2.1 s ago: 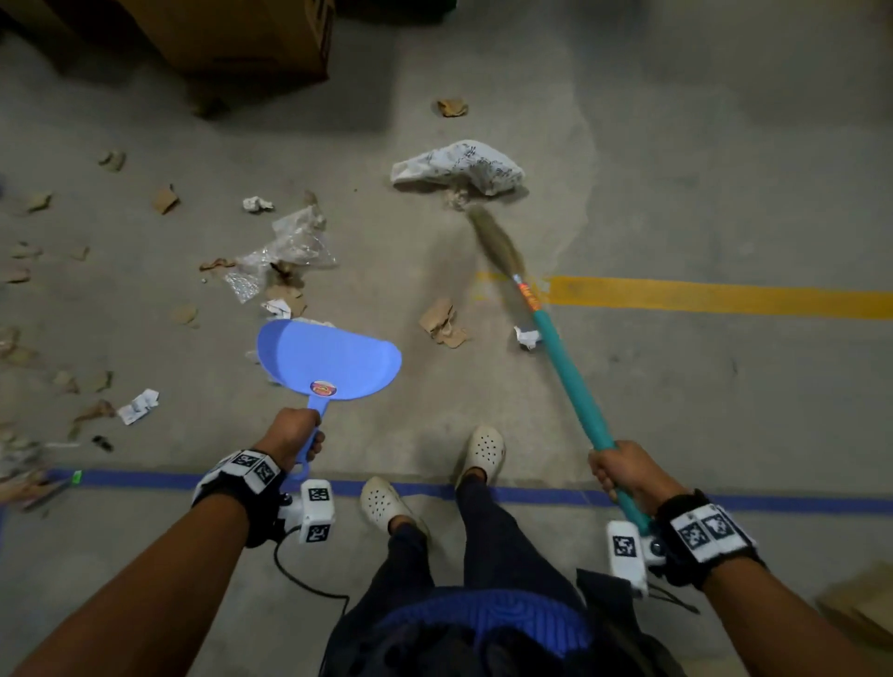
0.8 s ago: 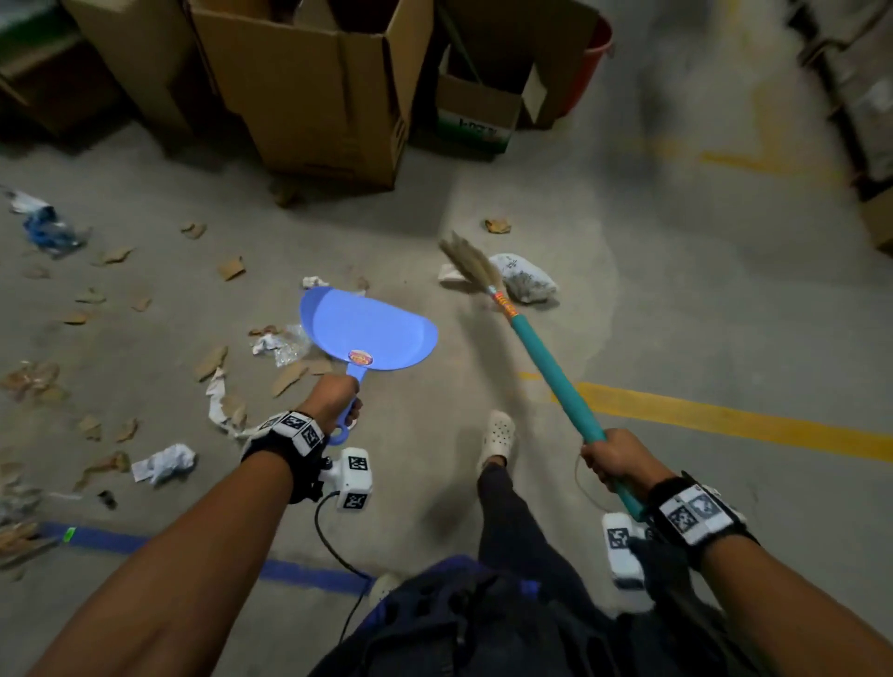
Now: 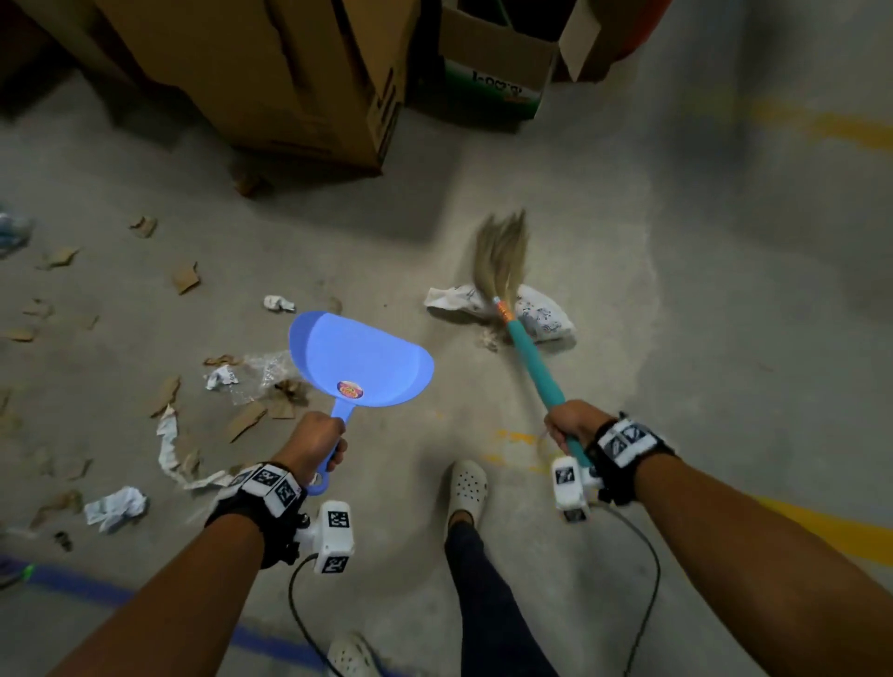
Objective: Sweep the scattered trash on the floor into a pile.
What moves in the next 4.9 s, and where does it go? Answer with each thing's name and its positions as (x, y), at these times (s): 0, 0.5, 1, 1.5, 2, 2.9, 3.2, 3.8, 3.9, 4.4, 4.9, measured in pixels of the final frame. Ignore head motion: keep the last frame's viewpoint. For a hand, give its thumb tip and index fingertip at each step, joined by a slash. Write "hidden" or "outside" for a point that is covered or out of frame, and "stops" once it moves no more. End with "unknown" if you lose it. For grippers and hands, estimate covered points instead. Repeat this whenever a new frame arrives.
grass broom with teal handle: (519, 335) (509, 378) (412, 450) outside (175, 590) outside outside outside outside outside outside
blue plastic dustpan: (359, 363) (310, 423) (162, 494) outside outside outside outside outside outside outside outside
white printed plastic bag: (527, 310) (453, 340) (443, 346) (39, 405) (51, 383) stops
clear crumpled plastic wrap: (268, 373) (268, 373) (268, 373) outside (62, 421) stops
long white paper strip: (170, 454) (170, 454) (170, 454) (170, 454) (170, 454) (170, 454) outside outside outside (84, 452) (84, 452)
crumpled white printed paper: (116, 508) (116, 508) (116, 508) (116, 508) (116, 508) (116, 508) (116, 508) outside outside stops
crumpled brown cardboard scrap: (444, 289) (336, 372) (233, 432) hidden hidden hidden hidden hidden hidden hidden hidden
left hand: (337, 431)/(341, 434) (296, 493)/(295, 498) (160, 569)/(154, 574) outside outside outside outside outside outside outside outside
right hand: (557, 437)/(562, 445) (601, 560)/(603, 561) (428, 543)/(416, 559) (85, 646)/(59, 669) outside outside outside outside outside outside outside

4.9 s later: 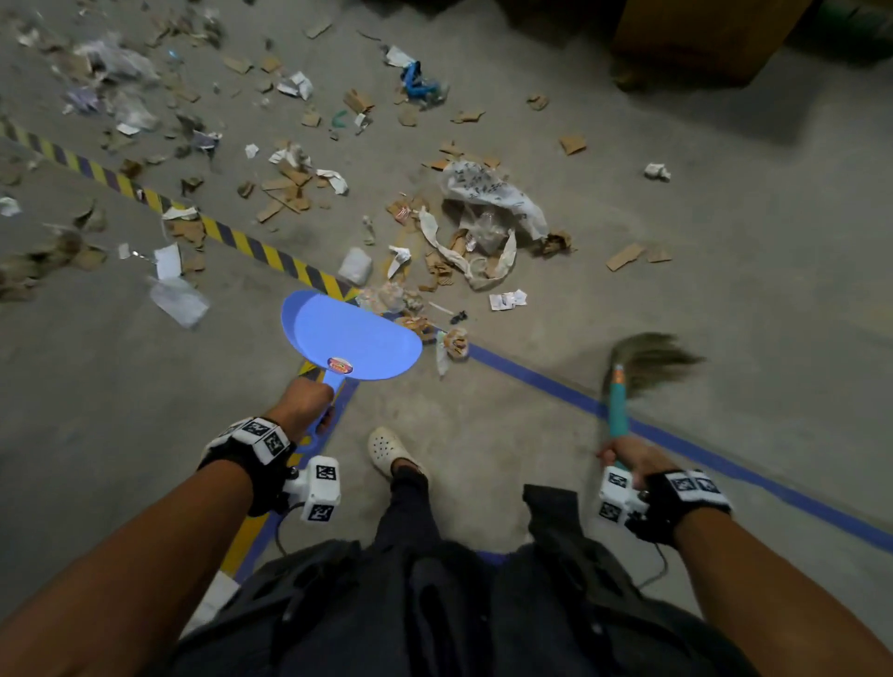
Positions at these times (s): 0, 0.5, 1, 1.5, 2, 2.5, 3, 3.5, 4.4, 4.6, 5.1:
grass broom with teal handle: (618, 395) (309, 295) (420, 396) (385, 427) (146, 265) (352, 246) (560, 192) (341, 133) (447, 208) (331, 213) (385, 174)
blue plastic dustpan: (349, 339) (194, 310) (188, 329) (152, 313) (70, 267) (187, 175) (302, 134) (266, 143) (252, 170) (223, 194) (271, 182)
white printed plastic bag: (494, 194) (494, 194) (494, 194) (494, 194) (494, 194) (494, 194) (494, 194) (329, 63) (271, 162) stops
clear crumpled plastic wrap: (486, 228) (486, 228) (486, 228) (486, 228) (486, 228) (486, 228) (486, 228) (266, 79) (204, 238) stops
long white paper strip: (472, 272) (472, 272) (472, 272) (472, 272) (472, 272) (472, 272) (472, 272) (379, 130) (282, 129) (275, 139) (172, 177)
left hand: (328, 396)/(329, 404) (174, 367)/(173, 370) (161, 382)/(159, 385) (131, 360)/(126, 368) (60, 301)/(44, 313) (177, 215)/(157, 219) (271, 177)/(269, 171) (248, 185)/(248, 183) (229, 218)/(228, 216) (202, 240)/(199, 237) (251, 223)/(247, 222)
right hand: (607, 457)/(612, 451) (355, 394)/(353, 394) (416, 513)/(407, 521) (360, 496)/(347, 492) (192, 369)/(185, 364) (338, 360)/(325, 358) (533, 258)/(526, 249) (378, 206)/(377, 195) (437, 279)/(427, 267) (355, 287)/(349, 276) (410, 274)/(407, 265)

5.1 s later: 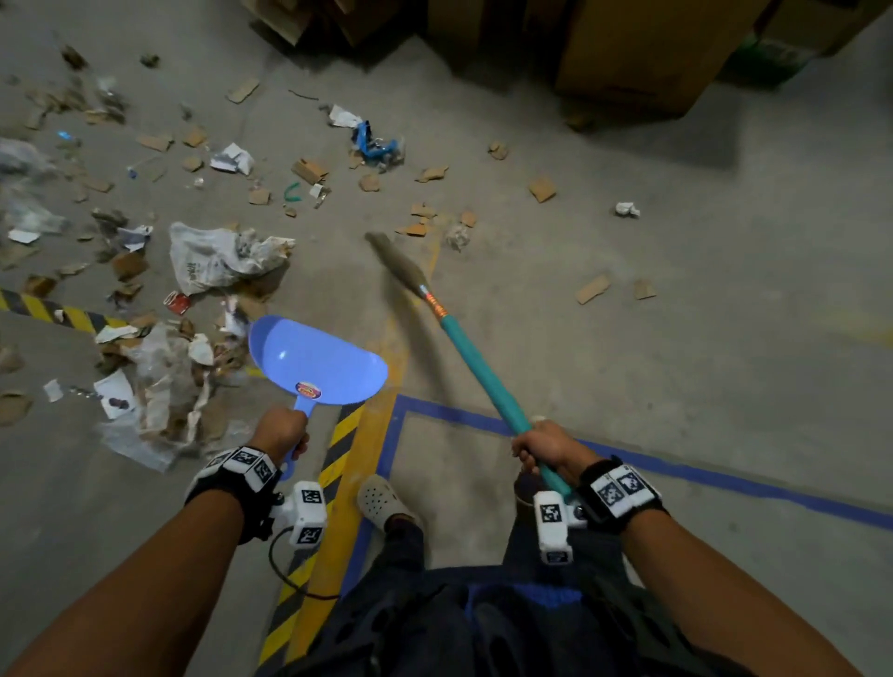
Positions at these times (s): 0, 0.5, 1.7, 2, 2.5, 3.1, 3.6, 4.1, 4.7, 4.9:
grass broom with teal handle: (459, 339) (819, 314) (747, 143) (820, 115) (631, 99) (709, 3) (634, 9) outside (654, 7) (607, 38)
blue plastic dustpan: (317, 364) (515, 290) (565, 142) (557, 98) (537, 95) (571, 23) (514, 4) (479, 18) (465, 62) (440, 84)
square cardboard scrap: (543, 190) (543, 190) (543, 190) (543, 190) (563, 26) outside hidden hidden hidden hidden
left hand: (302, 419)/(304, 426) (487, 343)/(495, 345) (551, 178)/(554, 181) (542, 142)/(548, 139) (543, 140)/(554, 133) (569, 64)/(579, 58) (514, 39)/(520, 32) (485, 37)/(490, 54) (469, 110)/(475, 103) (441, 131)/(447, 124)
right hand: (517, 453)/(519, 451) (804, 390)/(812, 384) (758, 233)/(766, 224) (820, 184)/(830, 170) (699, 149)/(711, 137) (770, 59)/(776, 52) (693, 45)/(700, 36) (653, 41)/(653, 34) (689, 63)/(696, 45) (626, 82)/(634, 71)

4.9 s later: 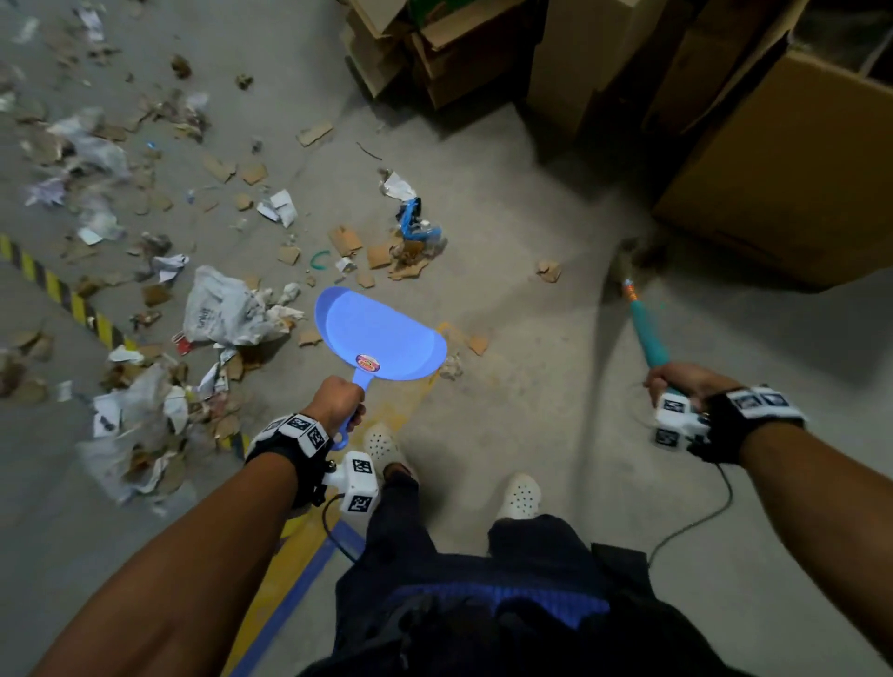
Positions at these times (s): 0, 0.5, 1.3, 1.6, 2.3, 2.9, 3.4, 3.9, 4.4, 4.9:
grass broom with teal handle: (642, 317) (319, 306) (497, 494) (334, 438) (78, 246) (353, 195) (81, 130) (205, 105) (183, 118) (65, 142)
blue plastic dustpan: (378, 336) (213, 349) (194, 389) (143, 371) (31, 310) (66, 240) (67, 217) (50, 199) (22, 221) outside
blue crumpled wrapper: (417, 225) (417, 225) (417, 225) (417, 225) (417, 225) (417, 225) outside (24, 210) stops
white paper scrap: (399, 187) (399, 187) (399, 187) (399, 187) (399, 187) (399, 187) (161, 29) (141, 52) (122, 72) (62, 121)
left hand: (356, 399)/(359, 401) (201, 396)/(190, 403) (176, 445)/(169, 449) (130, 424)/(124, 428) (43, 350)/(34, 359) (69, 286)/(66, 288) (57, 262)/(57, 260) (56, 253)/(46, 243) (25, 269)/(15, 264) outside
right hand: (648, 386)/(661, 382) (390, 416)/(390, 415) (485, 593)/(482, 600) (333, 503)/(311, 507) (158, 345)/(152, 339) (352, 242)/(345, 230) (165, 194)/(158, 177) (253, 184)/(243, 178) (214, 163)/(200, 154) (159, 197)/(170, 194)

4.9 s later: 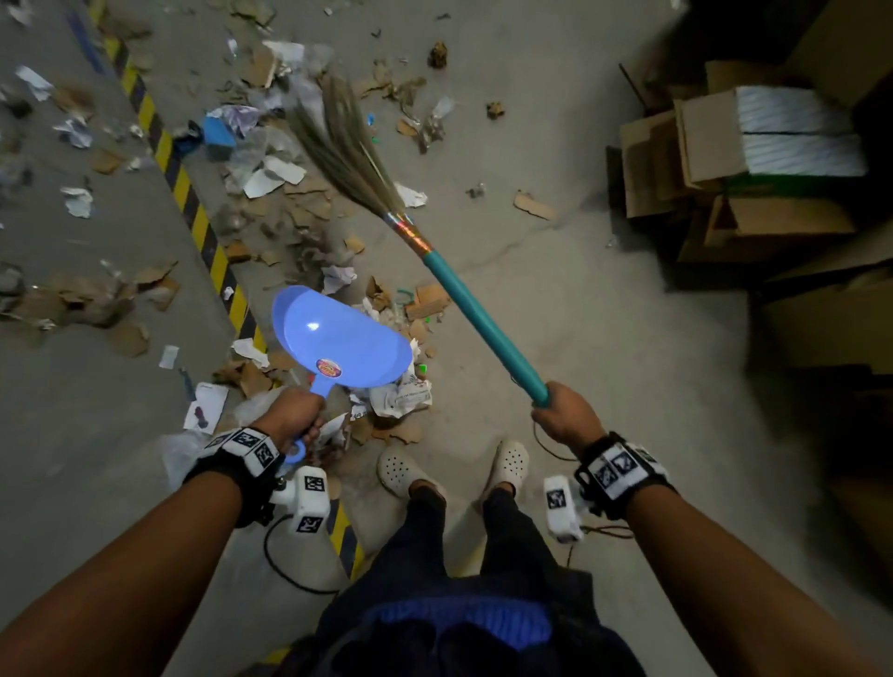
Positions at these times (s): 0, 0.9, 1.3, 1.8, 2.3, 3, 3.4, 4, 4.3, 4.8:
grass broom with teal handle: (441, 271) (462, 391) (335, 259) (638, 275) (475, 105) (310, 158) (514, 343) (302, 106) (343, 119) (511, 232)
blue plastic dustpan: (339, 341) (330, 361) (282, 337) (324, 219) (334, 178) (365, 356) (539, 447) (502, 365) (484, 347) (518, 350)
white printed plastic bag: (400, 391) (400, 391) (400, 391) (400, 391) (400, 391) (400, 391) (400, 391) (150, 154) (134, 28) (79, 73)
white paper scrap: (410, 195) (401, 193) (401, 193) (401, 193) (409, 157) (395, 191) stops
left hand: (316, 408)/(318, 409) (301, 426)/(303, 425) (271, 407)/(269, 404) (320, 296)/(316, 294) (344, 244)/(347, 236) (419, 373)/(439, 371) (582, 440)/(603, 439) (553, 362)/(567, 356) (537, 347)/(550, 342) (563, 351)/(579, 347)
right hand: (534, 415)/(538, 407) (463, 488)/(466, 492) (438, 405)/(440, 402) (631, 348)/(634, 345) (512, 168)/(520, 156) (415, 145)/(450, 145) (553, 241)/(571, 217) (374, 95)/(391, 97) (430, 96)/(464, 85) (538, 147)/(550, 128)

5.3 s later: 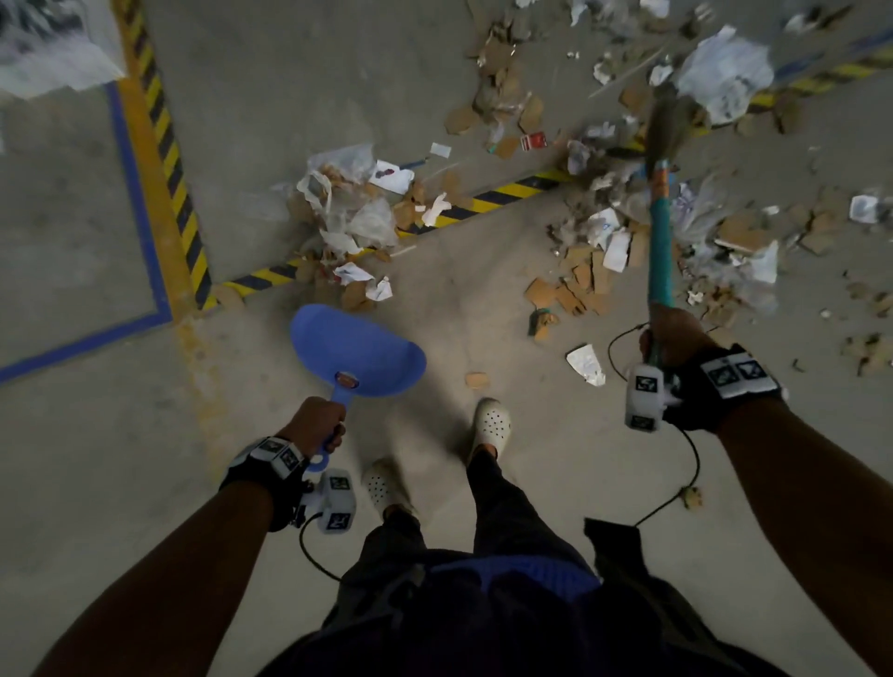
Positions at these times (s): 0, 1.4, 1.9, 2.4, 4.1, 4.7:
grass broom with teal handle: (660, 214) (457, 135) (201, 216) (369, 120) (290, 170) (310, 176)
blue plastic dustpan: (356, 352) (185, 272) (145, 278) (150, 222) (80, 244) (124, 209)
clear crumpled plastic wrap: (367, 221) (367, 221) (367, 221) (409, 119) hidden hidden
left hand: (339, 416)/(337, 418) (189, 316)/(176, 324) (152, 323)/(140, 332) (148, 276)/(141, 273) (79, 294)/(65, 296) (121, 253)/(92, 254)
right hand: (648, 306)/(641, 328) (470, 218)/(466, 247) (279, 267)/(287, 279) (387, 169)/(406, 185) (318, 230)/(310, 235) (359, 266)/(364, 286)

